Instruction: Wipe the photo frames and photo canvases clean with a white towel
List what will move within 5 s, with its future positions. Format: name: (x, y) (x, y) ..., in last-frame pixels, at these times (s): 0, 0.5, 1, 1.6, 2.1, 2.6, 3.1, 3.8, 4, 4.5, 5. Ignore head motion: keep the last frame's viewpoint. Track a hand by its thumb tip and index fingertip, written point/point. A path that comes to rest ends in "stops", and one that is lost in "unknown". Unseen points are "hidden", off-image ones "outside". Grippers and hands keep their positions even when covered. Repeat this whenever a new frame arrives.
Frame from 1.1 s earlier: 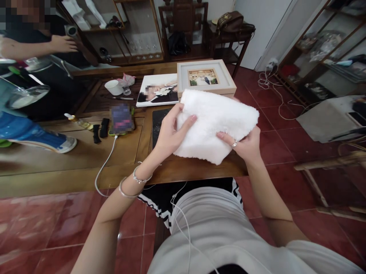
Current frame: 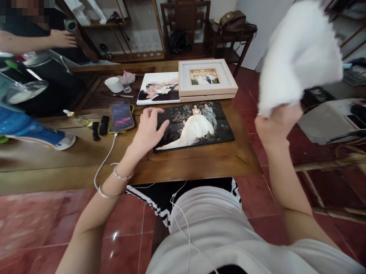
white towel: (299, 57) (225, 129) (224, 113) (221, 118) (226, 138) (215, 108) (225, 146) (214, 123) (214, 147) (214, 108) (216, 133)
left hand: (170, 121)/(167, 113) (172, 136)/(168, 124) (171, 135)/(169, 125) (169, 134)/(169, 122) (167, 132)/(167, 122) stops
right hand: (255, 108)/(254, 100) (227, 149)/(213, 150) (223, 129)/(210, 122) (217, 134)/(208, 128) (225, 157)/(212, 156) (206, 119)/(202, 118) (230, 166)/(219, 168) (209, 140)/(202, 138) (217, 168)/(206, 169) (204, 119)/(200, 117) (217, 156)/(211, 156)

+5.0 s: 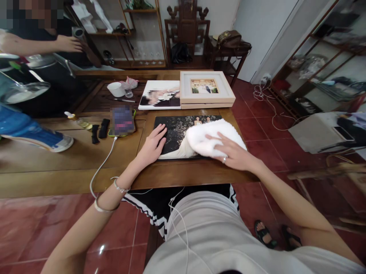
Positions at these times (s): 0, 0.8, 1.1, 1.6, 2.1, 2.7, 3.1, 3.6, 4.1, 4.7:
white towel: (215, 139) (199, 141) (198, 118) (195, 140) (191, 147) (192, 119) (209, 144) (217, 121) (220, 132) (212, 144)
right hand: (215, 161)/(209, 161) (197, 161)/(188, 158) (188, 131)/(184, 127) (193, 160)/(181, 156) (184, 168)/(174, 164) (183, 132)/(176, 129) (206, 163)/(201, 163) (208, 133)/(204, 131) (214, 148)/(211, 149) (202, 161)/(197, 160)

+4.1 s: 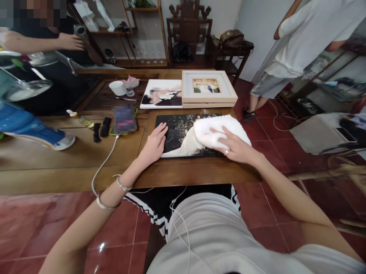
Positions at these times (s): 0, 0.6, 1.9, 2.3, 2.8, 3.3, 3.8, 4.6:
white towel: (222, 132) (214, 144) (197, 117) (195, 143) (199, 118) (193, 150) (186, 119) (222, 119)
right hand: (216, 148)/(213, 149) (204, 161)/(199, 160) (184, 127)/(181, 125) (191, 163)/(183, 163) (190, 130)/(181, 127) (195, 170)/(182, 173) (175, 121)/(172, 121) (215, 129)/(212, 128)

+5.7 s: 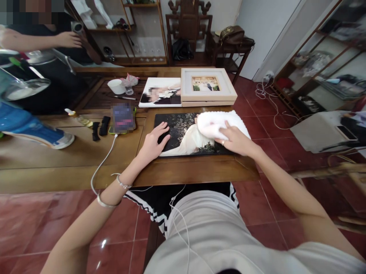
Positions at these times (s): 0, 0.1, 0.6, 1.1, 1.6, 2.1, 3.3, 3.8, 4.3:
white towel: (222, 126) (226, 140) (215, 119) (216, 154) (203, 115) (205, 153) (197, 127) (195, 130) (217, 124)
right hand: (216, 138)/(213, 139) (222, 155)/(217, 157) (208, 125)/(205, 125) (218, 173)/(206, 176) (195, 118)/(192, 118) (203, 173)/(190, 174) (192, 141)/(184, 140) (189, 149)/(180, 146) (207, 134)/(200, 130)

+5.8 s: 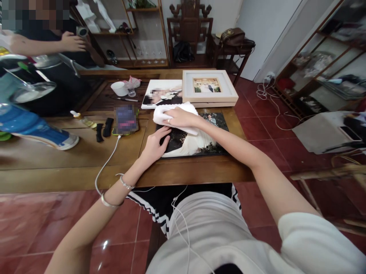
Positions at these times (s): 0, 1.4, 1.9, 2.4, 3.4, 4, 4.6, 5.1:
white towel: (176, 116) (218, 116) (230, 151) (218, 116) (217, 116) (212, 135) (200, 149) (210, 116)
right hand: (165, 121)/(165, 122) (213, 118)/(211, 119) (230, 169)/(238, 172) (212, 119)/(212, 120) (210, 117)/(209, 119) (206, 143)/(207, 146) (199, 169)/(191, 172) (197, 120)/(195, 122)

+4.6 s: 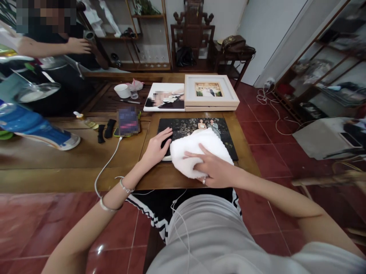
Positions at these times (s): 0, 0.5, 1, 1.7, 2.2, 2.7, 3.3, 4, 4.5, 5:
white towel: (201, 152) (211, 119) (201, 142) (200, 148) (206, 122) (194, 122) (178, 120) (219, 120) (230, 153) (220, 119)
right hand: (200, 172)/(191, 176) (199, 123)/(196, 125) (196, 159)/(191, 160) (195, 167)/(188, 170) (194, 126)/(193, 128) unknown

